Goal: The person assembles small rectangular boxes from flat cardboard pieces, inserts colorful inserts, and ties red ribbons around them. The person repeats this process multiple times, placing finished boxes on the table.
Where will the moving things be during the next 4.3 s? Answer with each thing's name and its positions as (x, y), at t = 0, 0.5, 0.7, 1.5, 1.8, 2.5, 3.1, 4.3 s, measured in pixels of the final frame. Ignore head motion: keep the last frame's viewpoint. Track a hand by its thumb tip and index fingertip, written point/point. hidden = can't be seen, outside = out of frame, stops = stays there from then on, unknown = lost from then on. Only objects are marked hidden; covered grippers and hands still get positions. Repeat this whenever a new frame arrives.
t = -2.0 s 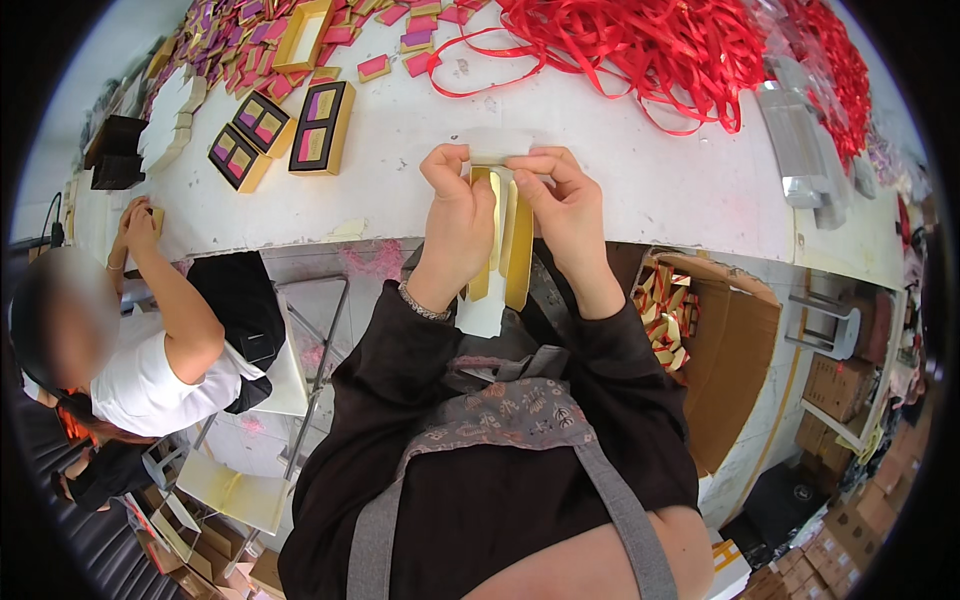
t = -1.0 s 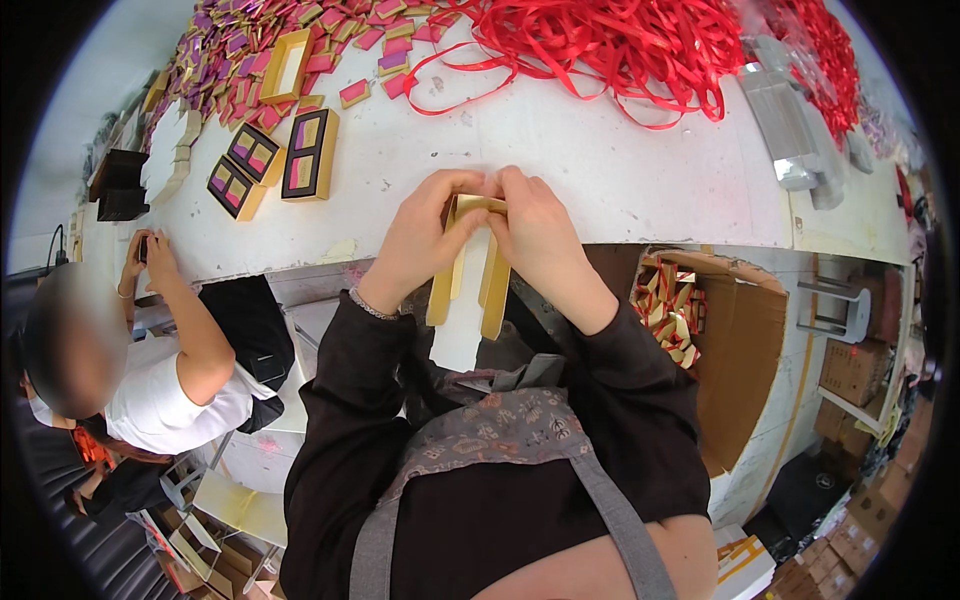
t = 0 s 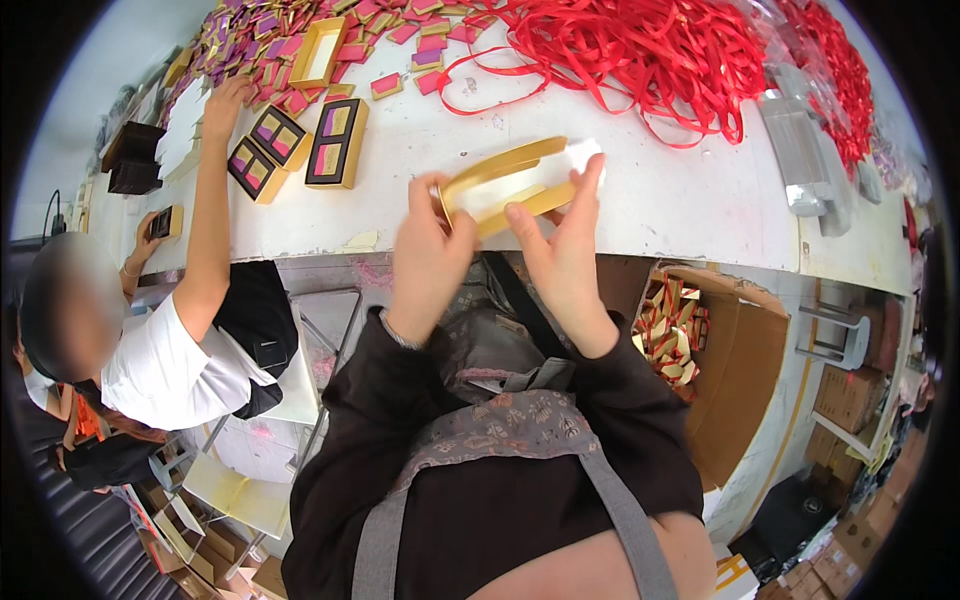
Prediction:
gold cardboard tray: (513, 186) (500, 201) (506, 197) (518, 217) (517, 231) (508, 257) (502, 237) (511, 248)
left hand: (462, 212)/(451, 182) (485, 211)/(463, 154) (493, 202)/(466, 152) (502, 204)/(505, 181) (500, 198)/(495, 165) (509, 205)/(508, 188) (494, 181)/(502, 170) (507, 211)/(503, 209)
right hand: (510, 214)/(590, 162) (526, 215)/(536, 157) (530, 208)/(540, 158) (538, 209)/(550, 170) (535, 204)/(526, 198) (515, 214)/(523, 193) (536, 228)/(546, 195) (540, 202)/(528, 177)

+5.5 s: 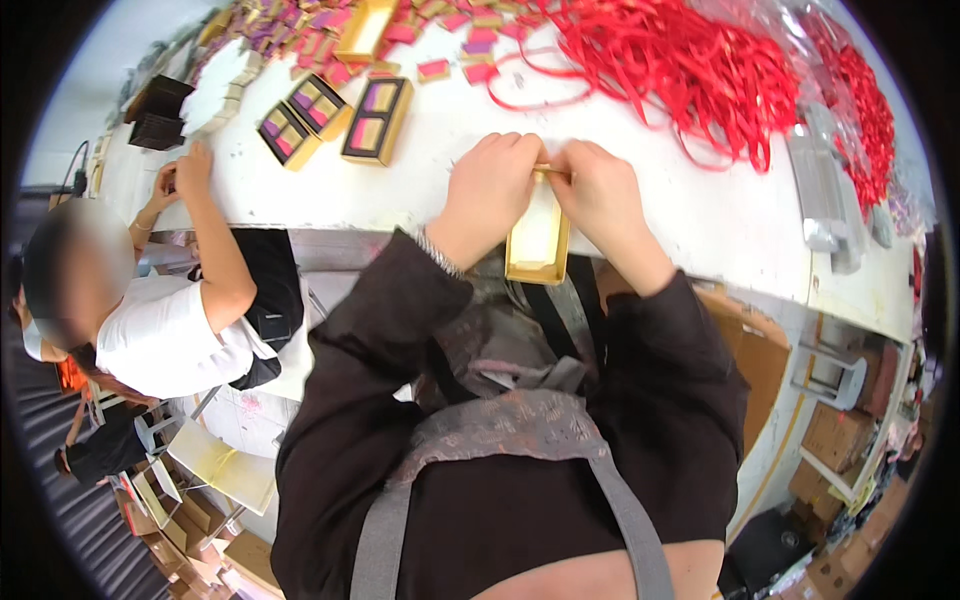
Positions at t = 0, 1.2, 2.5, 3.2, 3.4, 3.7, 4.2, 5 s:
gold box with black insert: (377, 118) (497, 116) (494, 195) (568, 209) (514, 236) (506, 280) (486, 283) (483, 228)
clear plastic sleeve: hidden outside (397, 153) (566, 193) (515, 221) (506, 277) (486, 284) (485, 228)
red ribbon loop: (537, 82) (537, 82) (537, 82) (537, 82) (537, 82) (537, 82) (537, 82) (515, 163)
left hand: (534, 167)/(531, 146) (481, 158)/(467, 120) (326, 161)/(382, 111) (525, 255)/(508, 226) (525, 239)/(496, 186) (514, 250)/(498, 212) (499, 263)/(477, 215) (466, 184)/(472, 158)
right hand: (556, 171)/(562, 170) outside (504, 244)/(500, 204) (566, 177)/(601, 154) (527, 199)/(543, 184) (522, 217)/(529, 208) (512, 260)/(501, 230) (510, 162)/(515, 162)

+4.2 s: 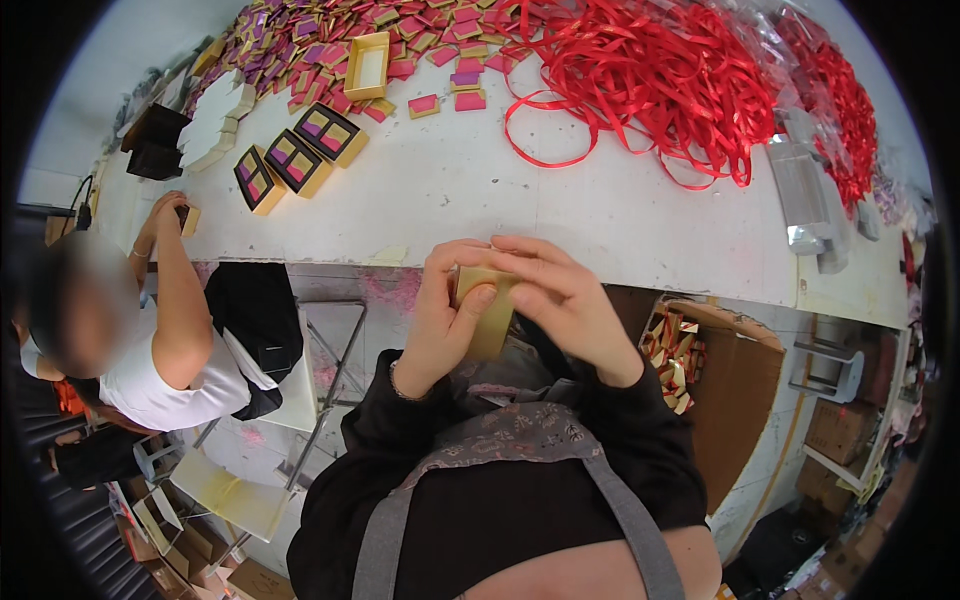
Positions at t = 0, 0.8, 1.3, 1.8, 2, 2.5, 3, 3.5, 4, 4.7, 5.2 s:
gold box with black insert: (483, 310) (480, 257) (445, 235) (445, 206) (442, 184) (441, 194) (697, 401) hidden hidden hidden hidden
gold box with black insert: (330, 135) (330, 135) (330, 135) (330, 135) (330, 135) (330, 135) (331, 137) (332, 139) (354, 150) (407, 127) (480, 195)
gold box with black insert: (297, 162) (297, 162) (297, 162) (297, 162) (297, 162) (297, 162) (297, 162) (297, 162) (296, 158) (372, 161) (372, 161)
clear plastic sleeve: (483, 310) (480, 257) (445, 235) (445, 206) (442, 184) (441, 194) (697, 401) hidden hidden hidden hidden
red ribbon loop: (549, 132) (511, 198) (467, 238) (455, 170) (454, 151) (437, 162) (700, 403) hidden hidden hidden hidden
gold cardboard tray: (367, 66) (367, 66) (367, 66) (367, 66) (367, 66) (367, 66) (367, 66) (419, 88) (209, 89) stops
clear plastic sleeve: hidden hidden hidden hidden hidden hidden hidden hidden outside (366, 208) (327, 210)
left hand: (496, 294)/(475, 249) (463, 219)/(467, 193) (405, 176)/(429, 161) (437, 175)/(430, 144) (436, 153)/(430, 139) (450, 175)/(377, 167) (391, 94)/(346, 65) (401, 120)/(394, 106) (362, 161)/(329, 118) (373, 251)/(302, 161) (258, 237)/(303, 173)
right hand: (509, 291)/(498, 263) (504, 197)/(508, 197) (500, 317)/(505, 290) (489, 281)/(477, 271) (493, 252)/(478, 249) (513, 242)/(515, 242) (762, 395)/(769, 383) (568, 223)/(560, 207) outside (420, 225)/(409, 203) (515, 248)/(501, 209)

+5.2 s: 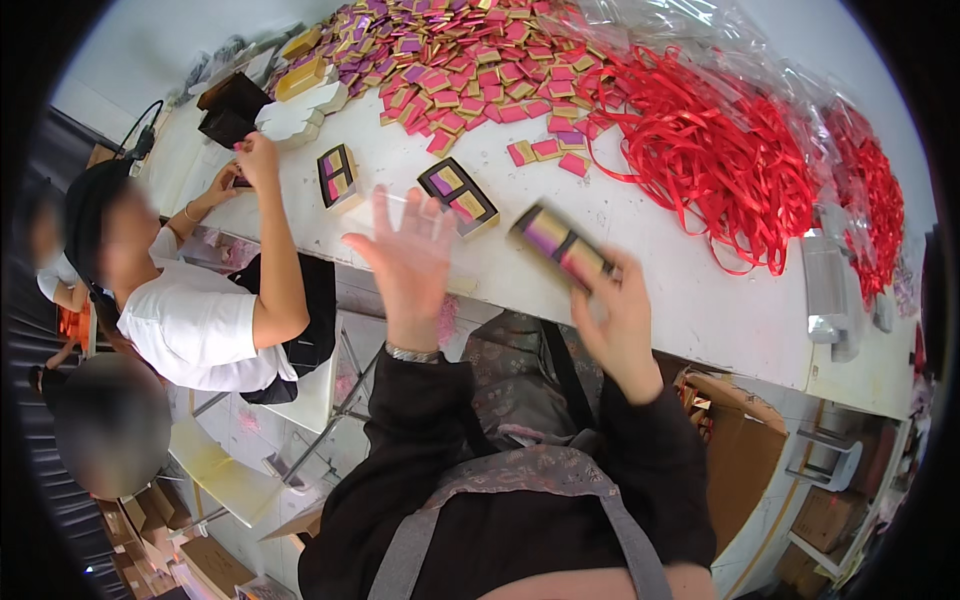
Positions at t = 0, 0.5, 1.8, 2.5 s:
gold box with black insert: (562, 249) (579, 290) (651, 323) (583, 357)
clear plastic sleeve: (413, 228) (477, 206) (642, 322) (570, 356)
left hand: (342, 235)/(394, 187) (417, 203)/(491, 168) (572, 337)/(573, 317) (581, 355)/(569, 306)
right hand: (575, 301)/(572, 264) (580, 342)/(611, 313) (669, 303)/(666, 273) (593, 311)/(588, 305)

